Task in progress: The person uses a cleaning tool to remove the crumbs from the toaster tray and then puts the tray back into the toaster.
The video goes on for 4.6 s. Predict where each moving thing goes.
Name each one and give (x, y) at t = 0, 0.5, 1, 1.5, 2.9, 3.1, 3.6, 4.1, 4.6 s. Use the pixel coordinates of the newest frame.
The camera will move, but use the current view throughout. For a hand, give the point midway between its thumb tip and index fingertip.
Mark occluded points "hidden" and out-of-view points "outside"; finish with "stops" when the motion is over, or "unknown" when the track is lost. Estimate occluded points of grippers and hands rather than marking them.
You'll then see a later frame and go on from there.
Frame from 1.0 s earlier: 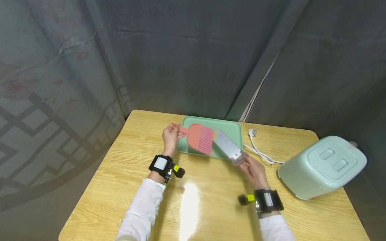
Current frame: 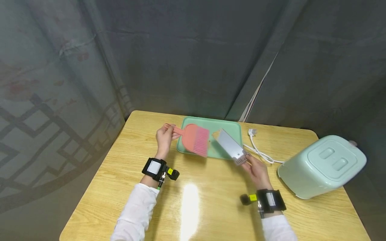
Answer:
pink hand brush: (192, 138) (212, 140) (223, 143) (221, 144) (208, 139) (206, 139) (203, 138) (200, 137) (195, 138)
left hand: (176, 126) (195, 125) (207, 128) (206, 129) (193, 128) (192, 128) (188, 128) (185, 127) (180, 127)
right hand: (250, 156) (245, 153) (243, 154) (243, 153) (246, 157) (247, 158) (249, 158) stops

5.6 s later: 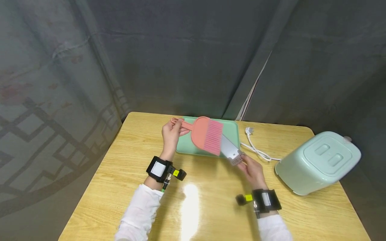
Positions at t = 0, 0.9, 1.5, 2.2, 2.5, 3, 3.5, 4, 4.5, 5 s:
pink hand brush: (203, 133) (221, 141) (218, 143) (213, 143) (210, 141) (205, 139) (201, 138) (196, 137) (194, 138) (191, 138)
silver toaster crumb tray: (229, 149) hidden hidden (232, 156) (230, 155) (227, 153) (225, 150) stops
left hand: (184, 120) (204, 126) (204, 128) (199, 129) (195, 128) (189, 127) (185, 127) (181, 127) (178, 127) (174, 128)

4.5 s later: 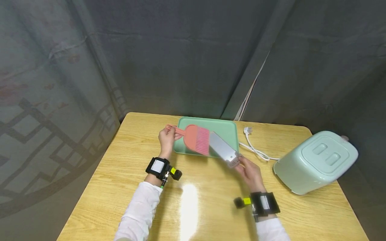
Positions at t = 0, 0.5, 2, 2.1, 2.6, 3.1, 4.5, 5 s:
pink hand brush: (192, 138) (189, 138) (211, 146) (210, 145) (205, 142) (202, 141) (192, 138) (190, 138)
silver toaster crumb tray: (224, 149) (224, 149) (232, 157) (231, 157) (227, 153) (225, 152) stops
left hand: (177, 127) (173, 128) (195, 133) (194, 132) (189, 131) (186, 130) (176, 128) (175, 128)

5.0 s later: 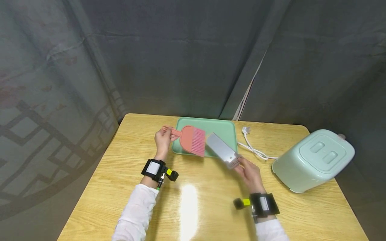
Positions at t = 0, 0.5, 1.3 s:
pink hand brush: (189, 139) (186, 138) (206, 132)
left hand: (173, 128) (169, 127) (187, 120)

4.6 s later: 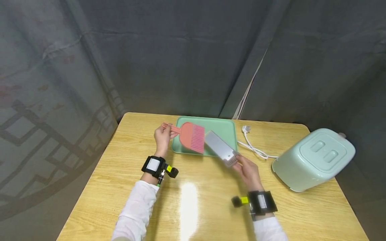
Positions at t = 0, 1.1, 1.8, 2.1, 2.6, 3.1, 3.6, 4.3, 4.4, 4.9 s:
pink hand brush: (188, 135) (205, 131) (217, 140) (217, 142) (216, 143) (210, 140) (206, 138) (200, 136) (199, 136) (195, 136)
silver toaster crumb tray: (221, 148) (226, 152) hidden hidden hidden (229, 156) (226, 153) (223, 150) stops
left hand: (172, 125) (187, 117) (202, 125) (202, 127) (201, 129) (195, 126) (191, 125) (185, 124) (184, 124) (180, 124)

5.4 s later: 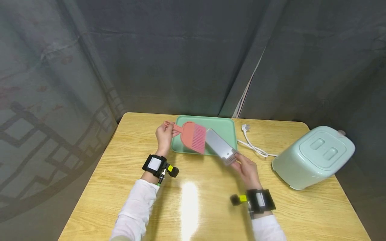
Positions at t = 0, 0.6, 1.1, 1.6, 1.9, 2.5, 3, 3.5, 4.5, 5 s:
pink hand brush: (189, 135) (185, 135) (192, 128) (212, 130) (217, 137) (213, 140) (205, 137) (200, 136) (193, 134) (190, 134)
silver toaster crumb tray: (221, 146) (221, 145) (223, 146) (231, 156) (231, 156) (232, 155) (227, 151) (224, 148) (223, 146) (222, 145)
left hand: (175, 124) (170, 123) (174, 116) (194, 117) (199, 124) (197, 129) (189, 127) (184, 126) (177, 126) (174, 126)

